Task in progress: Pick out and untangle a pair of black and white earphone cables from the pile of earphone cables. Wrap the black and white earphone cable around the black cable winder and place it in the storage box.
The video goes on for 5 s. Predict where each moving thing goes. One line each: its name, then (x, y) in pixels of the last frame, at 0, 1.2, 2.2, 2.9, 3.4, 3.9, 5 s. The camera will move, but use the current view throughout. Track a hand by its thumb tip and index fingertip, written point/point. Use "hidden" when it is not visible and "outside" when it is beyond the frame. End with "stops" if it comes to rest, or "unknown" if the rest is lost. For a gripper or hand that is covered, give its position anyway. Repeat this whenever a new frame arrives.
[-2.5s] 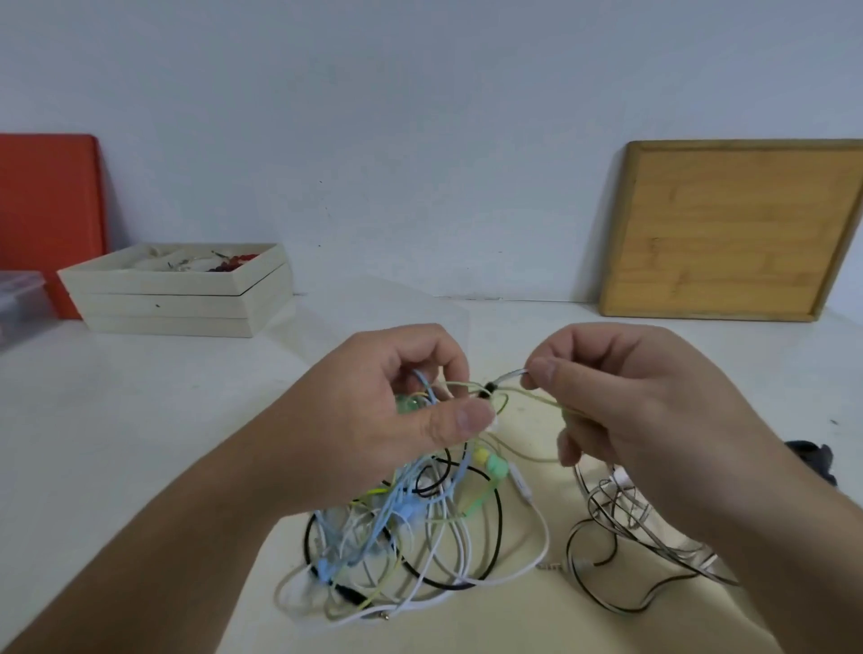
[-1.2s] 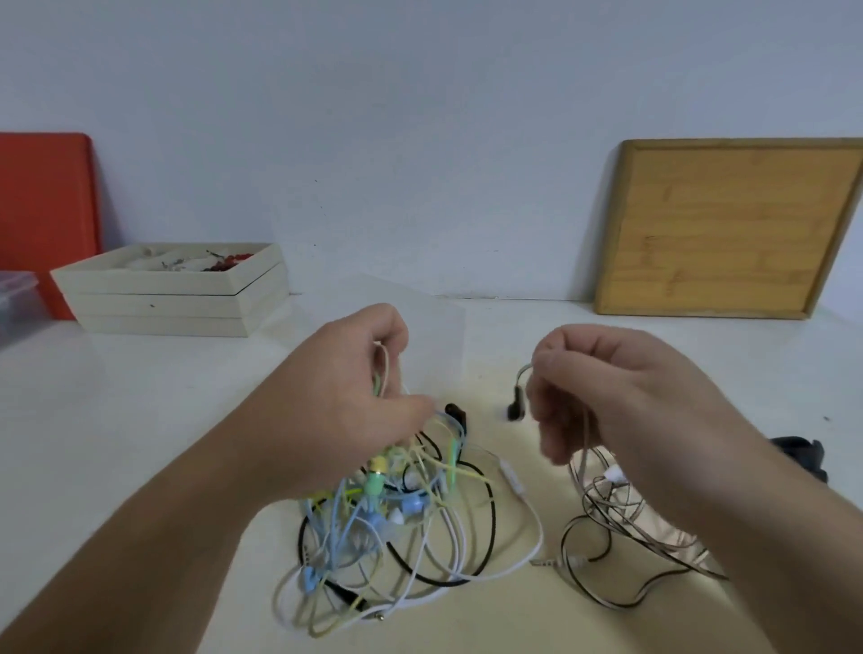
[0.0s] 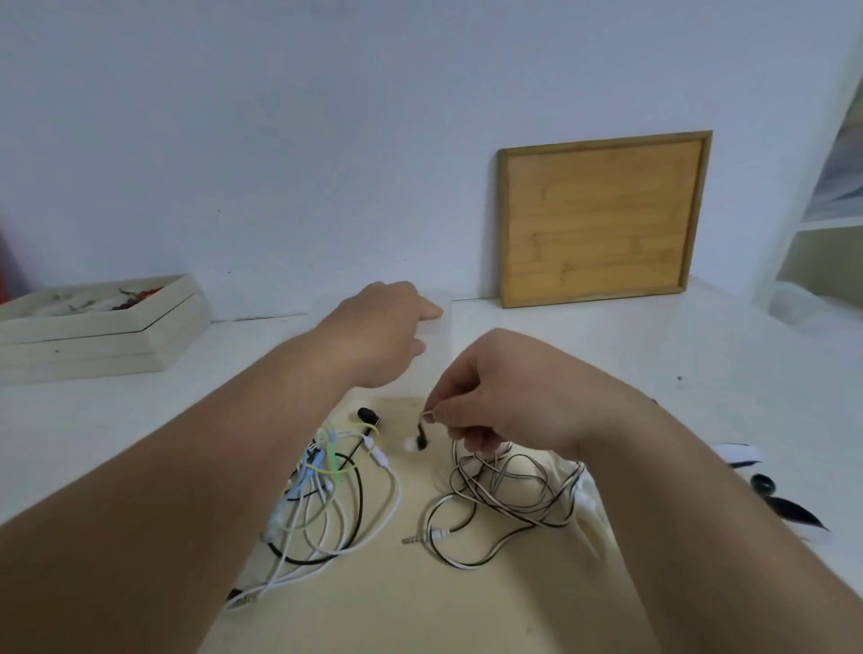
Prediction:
black and white earphone cable: (496, 492) (493, 477) (512, 449) (494, 456) (455, 449) (453, 457) (430, 468)
black cable winder: hidden (597, 431) (597, 431) (550, 287) (435, 283) (432, 334) (376, 365)
left hand: (420, 337)/(436, 302) (434, 383)/(439, 390) (433, 365)/(412, 393) (356, 531)/(380, 409) (303, 398)/(309, 429) (320, 438)/(395, 378) (387, 357)/(408, 343)
right hand: (441, 414)/(434, 425) (494, 377)/(492, 400) (637, 352)/(639, 350) (543, 309)/(544, 284) (421, 281)/(435, 270) (428, 358)/(427, 331) (394, 395)/(369, 360)

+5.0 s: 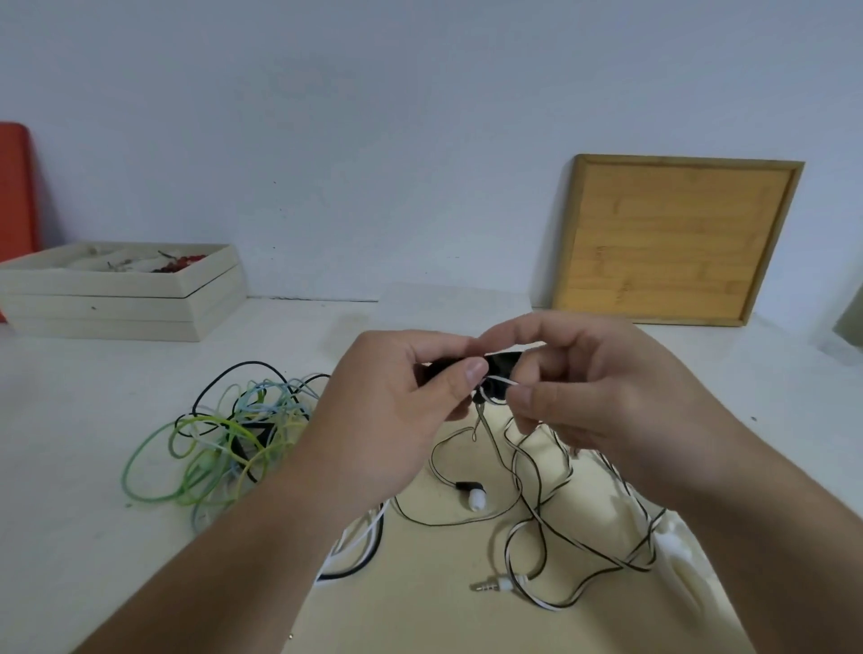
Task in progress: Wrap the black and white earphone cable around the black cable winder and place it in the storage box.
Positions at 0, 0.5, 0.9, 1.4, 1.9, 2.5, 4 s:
black and white earphone cable: (533, 492) (528, 494) (524, 493) (523, 488) (533, 493) (535, 502) (566, 479)
black cable winder: (479, 369) (482, 368) (485, 360) (479, 372) (483, 381) (494, 411) (432, 436)
left hand: (480, 361)/(510, 349) (474, 360)/(494, 342) (479, 358)/(493, 340) (467, 349)/(487, 357) (452, 352)/(481, 349) (446, 346)/(459, 356) (439, 427)/(461, 390)
right hand: (497, 405)/(474, 363) (503, 372)/(493, 323) (481, 393)/(471, 334) (512, 384)/(486, 324) (521, 379)/(503, 353) (487, 369)/(492, 389) (691, 330)/(689, 345)

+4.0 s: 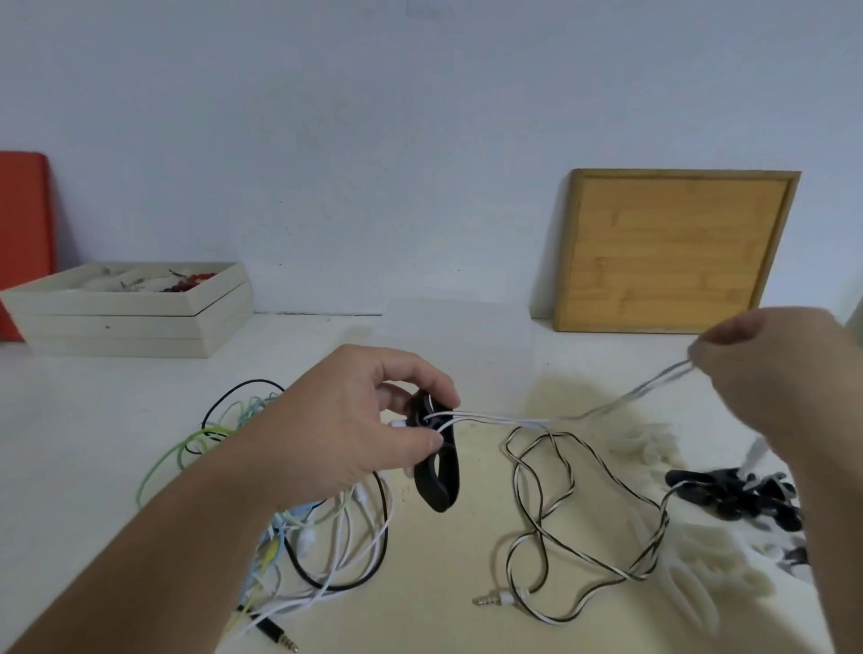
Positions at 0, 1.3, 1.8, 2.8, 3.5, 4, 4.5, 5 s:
black and white earphone cable: (566, 492) (550, 484) (549, 486) (532, 544) (547, 521) (557, 492) (535, 517) (548, 498)
black cable winder: (433, 452) (472, 397) (460, 400) (439, 364) (443, 373) (501, 424) (434, 352) (472, 405)
left hand: (440, 442)/(460, 406) (460, 382)/(468, 344) (450, 377)/(469, 346) (423, 340)/(440, 309) (428, 352)/(440, 318) (500, 406)/(517, 372) (420, 336)/(437, 310) (463, 385)/(488, 357)
right hand: (688, 342)/(687, 356) (528, 339)/(499, 368) (521, 348)/(500, 383) (451, 418)/(446, 472) (468, 425)/(468, 474) (538, 339)/(551, 361) (457, 438)/(463, 469) (514, 371)/(525, 393)

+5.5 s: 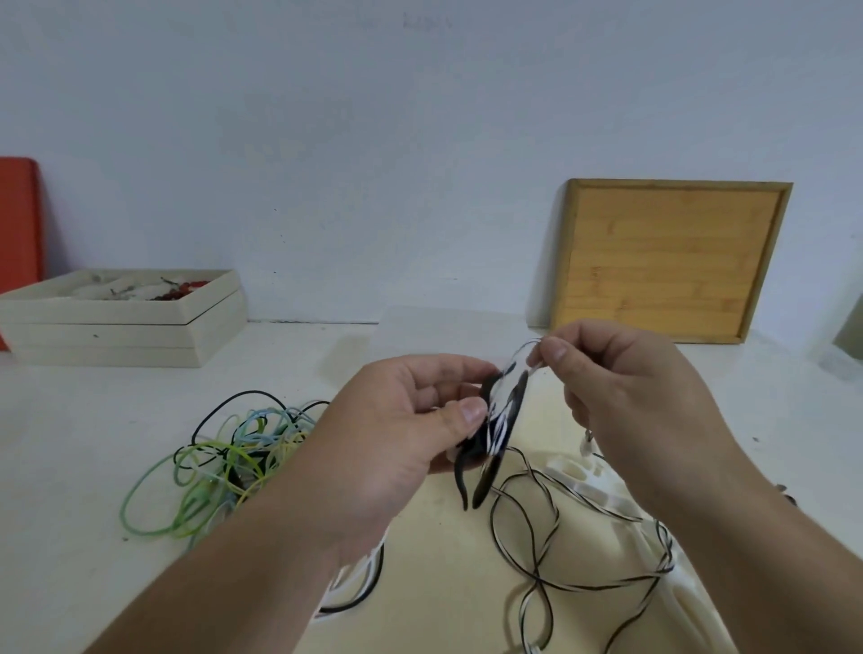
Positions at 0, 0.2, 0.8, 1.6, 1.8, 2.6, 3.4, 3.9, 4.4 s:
black and white earphone cable: (556, 512) (554, 514) (532, 553) (531, 582) (533, 578) (561, 516) (529, 534) (530, 550) (525, 546)
black cable winder: (491, 437) (497, 457) (416, 346) (429, 364) (436, 375) (510, 448) (451, 377) (427, 367) (448, 369)
left hand: (479, 409)/(502, 381) (490, 425)/(515, 400) (398, 333)/(422, 302) (415, 346)/(433, 317) (421, 353)/(436, 323) (501, 426)/(525, 389) (438, 357)/(460, 350) (417, 351)/(433, 342) (439, 356)/(452, 330)
right hand: (546, 338)/(532, 373) (556, 343)/(544, 375) (454, 432)/(435, 479) (430, 474)/(418, 508) (433, 479)/(427, 515) (551, 334)/(553, 351) (471, 415)/(464, 464) (449, 434)/(435, 470) (456, 450)/(443, 492)

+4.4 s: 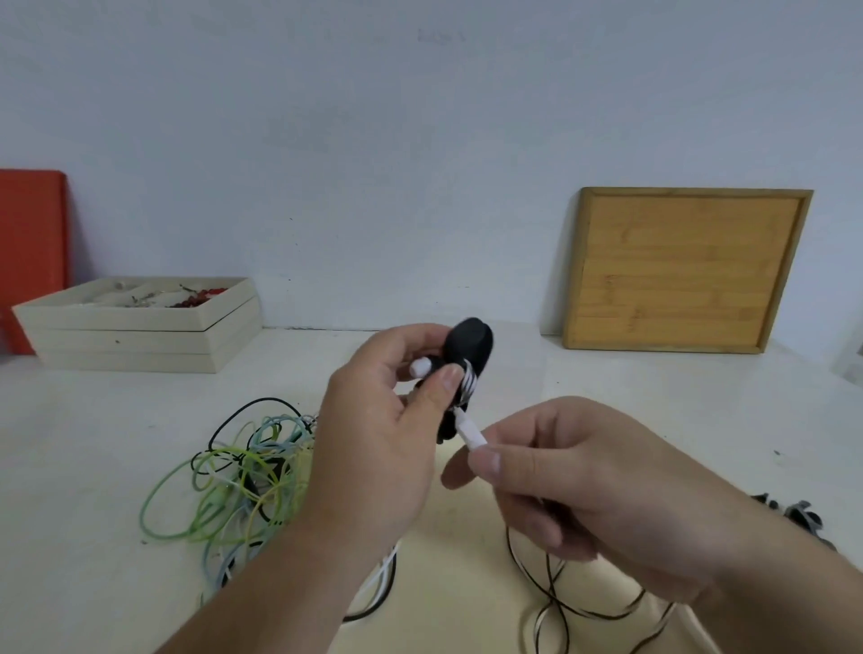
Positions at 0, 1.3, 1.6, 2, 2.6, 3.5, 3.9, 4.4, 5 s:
black and white earphone cable: (539, 560) (542, 495) (552, 495) (567, 497) (568, 493) (576, 523) (574, 508) (572, 507) (534, 490)
black cable winder: (461, 379) (506, 427) (517, 438) (502, 457) (504, 438) (542, 488) (522, 475) (526, 468) (495, 421)
left hand: (453, 365)/(466, 340) (495, 392)/(527, 375) (510, 410)/(543, 394) (499, 420)/(520, 411) (523, 434)/(528, 397) (562, 487)/(580, 438) (550, 473)/(555, 428) (545, 466)/(554, 421) (509, 423)/(512, 376)
right hand: (470, 461)/(456, 503) (516, 378)/(526, 437) (553, 354)/(570, 415) (616, 315)/(614, 351) (621, 331)/(621, 355) (548, 362)/(562, 403) (586, 334)/(583, 366) (580, 337)/(574, 371) (499, 391)/(508, 451)

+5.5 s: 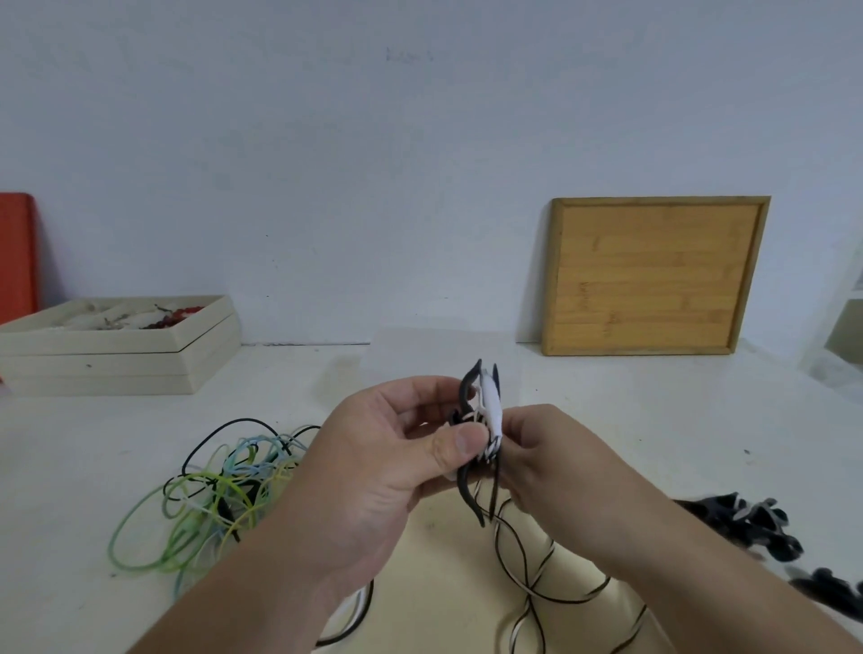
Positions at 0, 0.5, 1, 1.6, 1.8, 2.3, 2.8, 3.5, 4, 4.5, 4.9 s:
black and white earphone cable: (510, 506) (427, 425) (475, 478) (524, 498) (521, 497) (445, 402) (448, 440) (506, 463) (502, 461) (500, 496) (518, 506)
black cable winder: (479, 440) (415, 397) (435, 430) (500, 464) (501, 465) (438, 403) (431, 412) (493, 468) (493, 469) (487, 503) (509, 517)
left hand: (500, 448)/(492, 402) (416, 381)/(423, 371) (448, 429)/(439, 392) (495, 464)/(506, 419) (494, 470)/(511, 425) (429, 398)/(446, 379) (425, 408)/(435, 389) (495, 459)/(508, 435) (488, 460)/(498, 436) (486, 495)/(504, 469) (503, 510)/(518, 478)
right hand: (472, 430)/(484, 486) (425, 474)/(434, 534) (461, 464)/(457, 493) (513, 368)/(544, 420) (478, 402)/(496, 434) (453, 451)/(454, 514) (457, 487)/(461, 523) (518, 394)/(517, 413) (502, 386)/(521, 439) (493, 393)/(528, 435) (475, 418)/(494, 457)

